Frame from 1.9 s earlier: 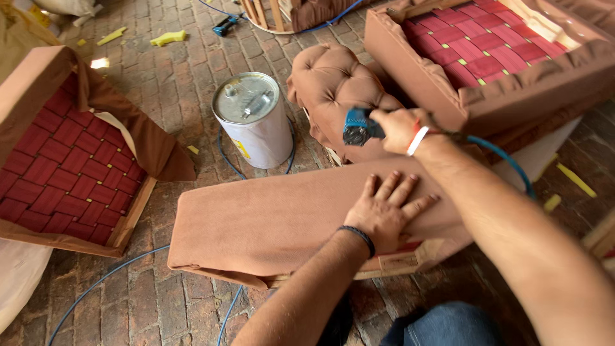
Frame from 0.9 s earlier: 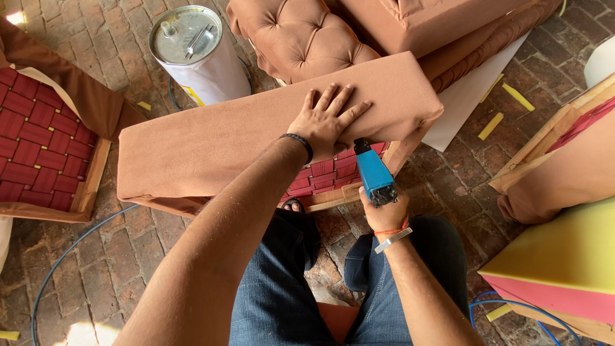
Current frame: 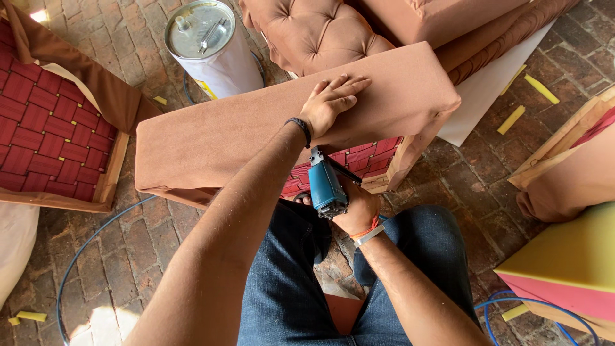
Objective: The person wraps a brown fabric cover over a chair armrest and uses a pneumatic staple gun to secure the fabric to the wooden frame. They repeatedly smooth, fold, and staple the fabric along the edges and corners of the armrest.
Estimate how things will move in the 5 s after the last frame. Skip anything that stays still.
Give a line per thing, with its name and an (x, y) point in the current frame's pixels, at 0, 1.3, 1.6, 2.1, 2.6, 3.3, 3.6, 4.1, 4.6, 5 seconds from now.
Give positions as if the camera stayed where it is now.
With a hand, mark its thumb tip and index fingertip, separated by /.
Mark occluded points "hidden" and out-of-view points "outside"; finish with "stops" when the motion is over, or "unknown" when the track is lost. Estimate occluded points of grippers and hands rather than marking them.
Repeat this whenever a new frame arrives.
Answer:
blue pneumatic staple gun: (329, 186) (421, 181) (476, 232) outside outside outside (404, 251) (295, 201) (327, 187) (330, 192)
armrest frame with brown fabric cover: (293, 135) (268, 155) stops
strip of metal staples: hidden hidden hidden hidden hidden outside (460, 173) (340, 108) (361, 106) (366, 99)
left hand: (354, 96)/(368, 79) (375, 204)/(368, 145) (400, 298)/(391, 236) outside outside outside (341, 303)/(343, 261) (257, 261)/(255, 229) (288, 248)/(284, 218) (293, 251)/(292, 214)
right hand: (318, 197)/(335, 176) (410, 184)/(400, 167) (486, 229)/(472, 208) outside unknown

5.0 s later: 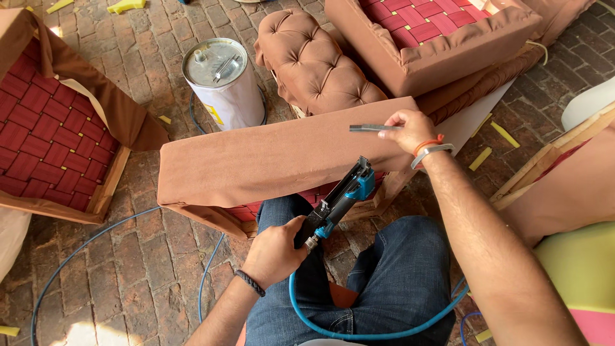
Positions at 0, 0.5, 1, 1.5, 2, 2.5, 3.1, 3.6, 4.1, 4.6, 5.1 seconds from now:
blue pneumatic staple gun: (339, 200) (343, 201) (350, 200) (353, 214) (399, 191) (384, 183) (430, 158) (391, 131) (387, 133) (390, 126) (392, 122)
strip of metal staples: (370, 128) (374, 128) (374, 128) (374, 128) (374, 128) (374, 128) (381, 134) (315, 50) (304, 55) stops
left hand: (306, 248)/(306, 218) (309, 248)/(307, 215) (314, 246)/(315, 213) (324, 248)/(326, 214) (361, 246)/(362, 213) (325, 181)/(345, 190) (372, 140)/(370, 122) (314, 55)/(313, 53) (310, 67)/(300, 54) (322, 158)/(308, 131) (320, 151)/(310, 132)
right hand: (380, 134)/(385, 128) (389, 149)/(403, 135) (388, 154)/(391, 144) (375, 188)/(362, 185) (424, 173)/(402, 176) (391, 172)/(388, 176) (436, 148)/(435, 157) (387, 121)/(388, 128) (383, 127)/(384, 133) (388, 119)/(387, 124) (388, 112)/(387, 117)

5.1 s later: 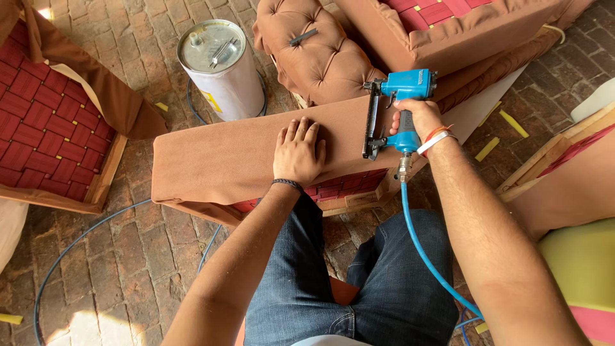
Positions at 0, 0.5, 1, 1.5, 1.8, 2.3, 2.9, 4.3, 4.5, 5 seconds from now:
blue pneumatic staple gun: (400, 111) (396, 75) (343, 128) (329, 200) (336, 203) (359, 74) (329, 66) (341, 72) stops
armrest frame with brown fabric cover: (283, 159) (294, 153) (300, 145) (301, 147) (303, 145) (287, 157) (288, 151) (295, 163) (295, 162) (298, 185)
left hand: (323, 142)/(313, 121) (330, 140)/(319, 115) (271, 117)/(278, 106) (278, 109)/(287, 102) (280, 111)/(289, 106) (336, 135)/(316, 111) (329, 141)/(310, 115) (381, 173)/(381, 168) (376, 168)/(384, 159) (402, 115)/(387, 99)
right hand: (396, 100)/(395, 106) (389, 87)/(389, 76) (351, 154)/(357, 127) (332, 206)/(339, 186) (334, 208)/(343, 192) (371, 96)/(360, 59) (329, 95)/(323, 64) (433, 151)/(416, 149) (433, 147)/(415, 144) (443, 186)/(423, 175)

